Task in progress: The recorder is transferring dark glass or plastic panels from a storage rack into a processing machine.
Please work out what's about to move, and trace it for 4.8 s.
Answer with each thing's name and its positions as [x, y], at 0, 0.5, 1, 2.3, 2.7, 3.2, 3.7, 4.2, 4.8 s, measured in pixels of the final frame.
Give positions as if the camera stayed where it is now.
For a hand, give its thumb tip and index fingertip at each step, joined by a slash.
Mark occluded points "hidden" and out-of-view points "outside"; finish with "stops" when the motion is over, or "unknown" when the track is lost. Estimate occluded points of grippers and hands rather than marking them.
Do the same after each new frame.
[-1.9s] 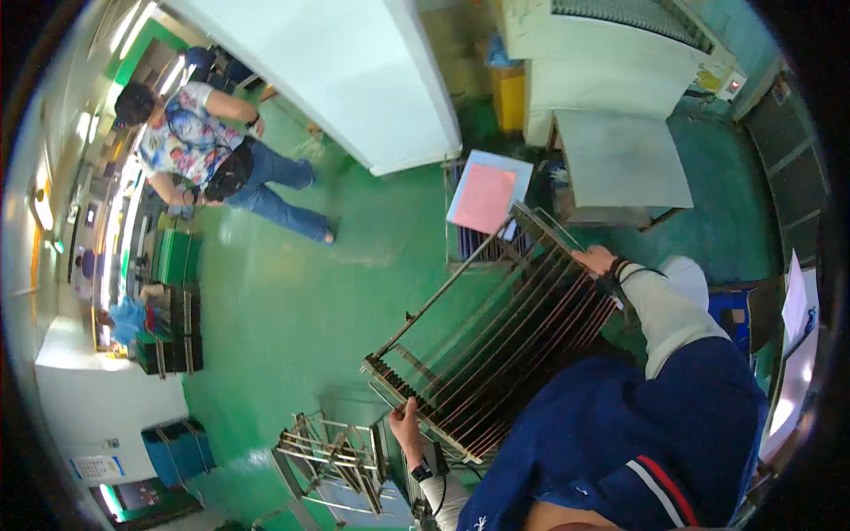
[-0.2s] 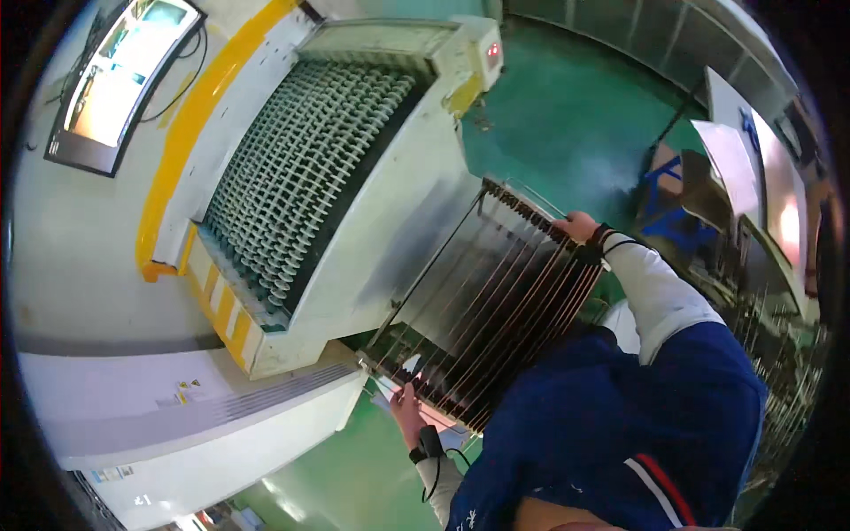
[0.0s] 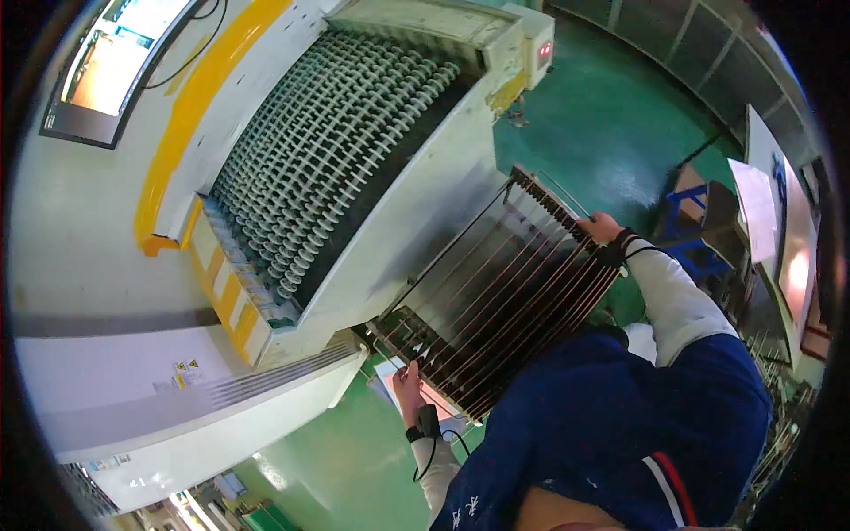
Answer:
metal rack of dark copper-edged panels: [498, 295] [518, 281] [525, 285] [645, 381] stops
left hand: [411, 360]/[408, 367] [435, 347]/[425, 353] [447, 346]/[431, 350] [501, 393]/[475, 385] [508, 403]/[494, 403] [530, 444]/[510, 445] [517, 460]/[498, 456] [496, 434]/[477, 425] [545, 418]/[549, 385]
right hand: [573, 220]/[590, 226] [594, 215]/[609, 220] [606, 223]/[621, 229] [576, 307]/[578, 274] [589, 350]/[598, 303] [612, 392]/[627, 361] [606, 418]/[617, 395] [585, 404]/[595, 384] [579, 413]/[591, 389]

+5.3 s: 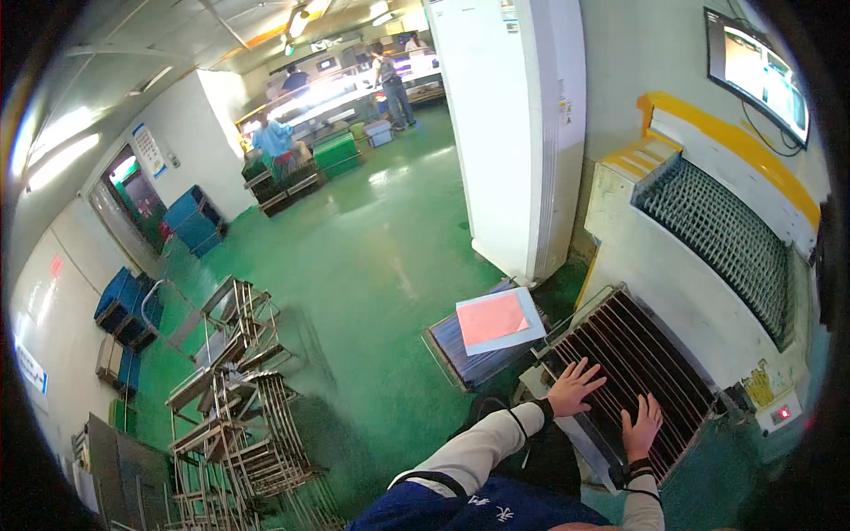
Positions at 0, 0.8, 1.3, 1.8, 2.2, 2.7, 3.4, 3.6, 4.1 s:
left hand: [586, 409]/[606, 376] [586, 403]/[616, 381] [598, 403]/[629, 381] stops

